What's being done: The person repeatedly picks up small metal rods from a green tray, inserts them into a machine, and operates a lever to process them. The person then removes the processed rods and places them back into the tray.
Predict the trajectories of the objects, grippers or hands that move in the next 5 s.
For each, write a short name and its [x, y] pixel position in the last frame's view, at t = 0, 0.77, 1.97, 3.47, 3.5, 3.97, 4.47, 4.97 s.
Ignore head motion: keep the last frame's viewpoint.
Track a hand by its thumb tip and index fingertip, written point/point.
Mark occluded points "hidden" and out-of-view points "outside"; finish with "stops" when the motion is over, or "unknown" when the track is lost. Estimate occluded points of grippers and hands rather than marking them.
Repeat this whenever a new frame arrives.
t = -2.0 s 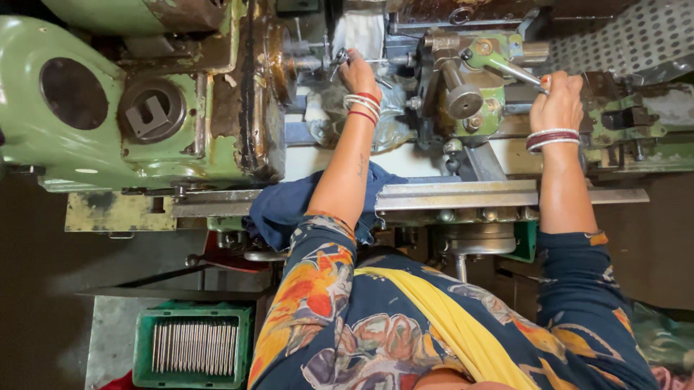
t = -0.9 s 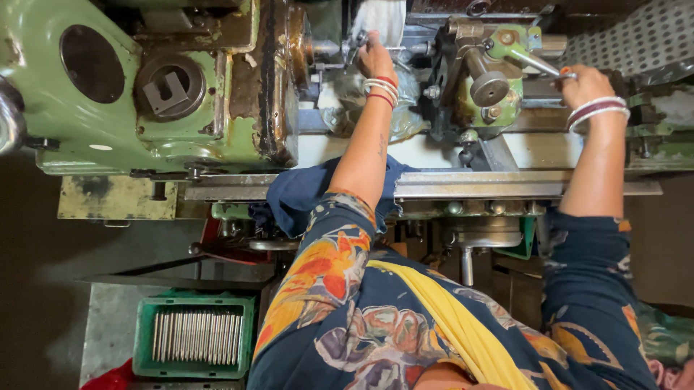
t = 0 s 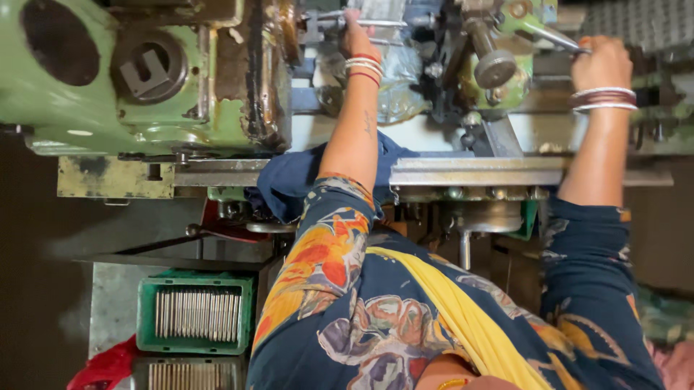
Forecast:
steel rod: [384, 42] hidden [281, 251] hidden hidden hidden hidden hidden
metal ring clamp with pin: hidden hidden [303, 232] [366, 186] [367, 184] [354, 180] [327, 198] [361, 199]
left hand: outside [410, 47]/[399, 45] [303, 237]/[288, 225] [192, 349]/[188, 342] [192, 358]/[188, 352] [236, 365]/[240, 359] [170, 362]/[168, 356] [207, 366]/[193, 364]

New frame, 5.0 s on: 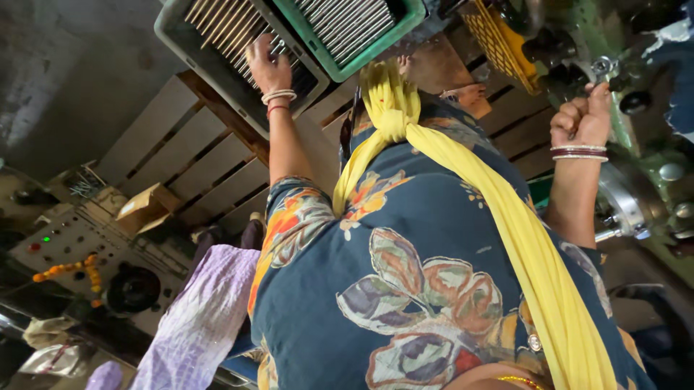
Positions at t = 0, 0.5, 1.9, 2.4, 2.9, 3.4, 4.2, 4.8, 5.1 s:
steel rod: [271, 50] [265, 45] [545, 53] [555, 28] [679, 81] outside outside outside outside
metal ring clamp with pin: [603, 68] [606, 36] [594, 7] [566, 53] [603, 122] outside outside outside outside
small hex key: [575, 126] [581, 108] [590, 22] hidden hidden hidden hidden hidden hidden
left hand: [280, 44]/[270, 24] [254, 18]/[257, 12] [579, 29]/outside [575, 76]/[577, 57] [661, 147]/[650, 122] outside outside outside outside
right hand: [611, 79]/[593, 89] [614, 50]/[598, 60] [599, 38]/[584, 43] [585, 58]/[558, 78] [597, 93]/[568, 117] outside outside outside outside

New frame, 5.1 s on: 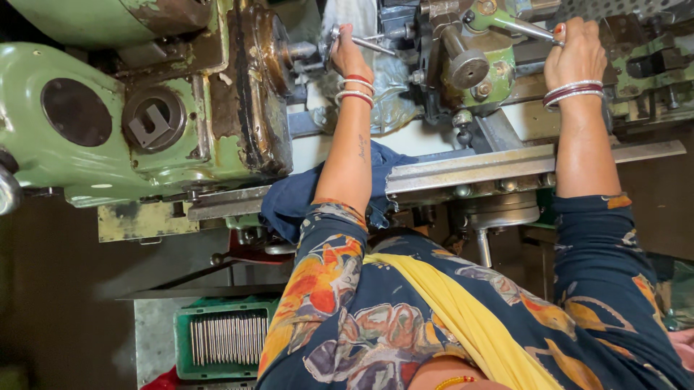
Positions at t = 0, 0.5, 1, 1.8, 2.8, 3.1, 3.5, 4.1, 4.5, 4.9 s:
metal lever with black knob: [528, 29] [527, 26] [521, 34] [537, 15] [550, 24] [550, 24] [550, 24] hidden hidden hidden
steel rod: [369, 38] [369, 37] [367, 48] [372, 53] hidden hidden [169, 206] [316, 246] [303, 259] [305, 275]
steel rod: [367, 44] [365, 41] [361, 33] [359, 42] [358, 30] [358, 30] hidden hidden hidden hidden
metal ring clamp with pin: [324, 49] [325, 44] [329, 46] hidden hidden hidden [155, 207] [326, 229] [336, 254] [329, 206]
left hand: [339, 12]/[345, 10] [341, 9]/[346, 8] [328, 4]/[338, 6] [328, 21]/[339, 26] [406, 44]/[395, 48] [412, 39]/[400, 32] [170, 211]/[169, 200] [325, 237]/[302, 227] [323, 253]/[318, 244] [305, 269]/[294, 267]
right hand: [564, 31]/[564, 33] [567, 33]/[568, 36] [557, 47]/[562, 44] [579, 9]/[577, 17] unknown

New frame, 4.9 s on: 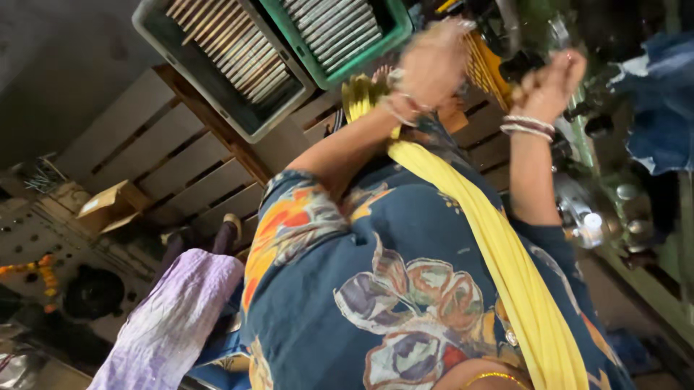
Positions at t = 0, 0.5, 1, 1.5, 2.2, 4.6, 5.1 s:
steel rod: hidden hidden [274, 86] [442, 37] [465, 41] outside outside
metal ring clamp with pin: [560, 32] [595, 79] [594, 58] [517, 27] outside outside outside
left hand: [460, 47]/[456, 27] [293, 54]/[301, 44] [277, 79]/[285, 76] [459, 30]/[467, 9] [513, 52]/[523, 27] outside outside
right hand: [569, 57]/[561, 61] [598, 95]/[588, 100] [601, 78]/[589, 86] [515, 54]/[511, 57] [519, 39]/[505, 54] unknown

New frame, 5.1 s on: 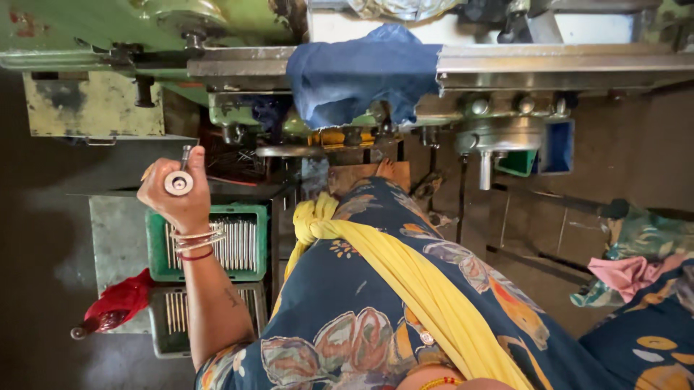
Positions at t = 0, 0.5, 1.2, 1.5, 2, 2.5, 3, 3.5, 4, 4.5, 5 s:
steel rod: hidden outside outside outside outside outside outside outside outside outside [281, 162]
steel rod: [179, 183] outside outside outside outside outside outside outside outside outside hidden
metal ring clamp with pin: hidden outside outside outside outside outside hidden hidden hidden outside [304, 143]
metal ring clamp with pin: [179, 182] [312, 5] outside outside outside outside outside outside outside hidden hidden
left hand: [199, 147]/[181, 178] outside outside outside outside outside outside outside outside outside [309, 144]/[295, 135]

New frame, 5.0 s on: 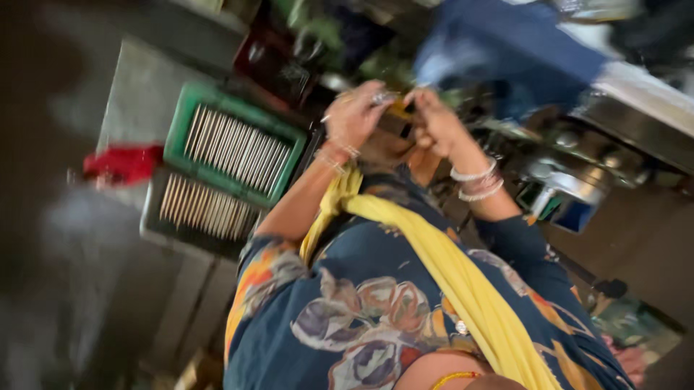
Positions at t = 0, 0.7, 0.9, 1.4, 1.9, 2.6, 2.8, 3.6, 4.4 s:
steel rod: [352, 108] [347, 115] [339, 109] [278, 164] hidden hidden hidden hidden hidden
steel rod: hidden hidden hidden hidden [244, 218] [217, 218] [245, 150] [359, 110] [365, 103]
metal ring clamp with pin: [382, 99] [378, 105] [375, 102] [428, 74] [452, 72] [439, 88] [405, 88] [367, 70] [386, 133]
small hex key: hidden hidden hidden hidden hidden [463, 136] [432, 132] [382, 75] hidden
left hand: [383, 101]/[375, 85] [376, 111]/[367, 91] [374, 100]/[364, 84] [287, 154]/[284, 142] [254, 217]/[259, 206] [215, 206]/[205, 197] [259, 139]/[248, 121] [366, 81]/[368, 63] [408, 129]/[391, 128]
right hand: [420, 99]/[412, 106] [385, 104]/[387, 112] [385, 102]/[384, 109] [442, 80]/[443, 85] [469, 76]/[468, 85] [453, 93]/[449, 104] [420, 91]/[417, 103] [393, 68]/[393, 68] [391, 125]/[403, 152]

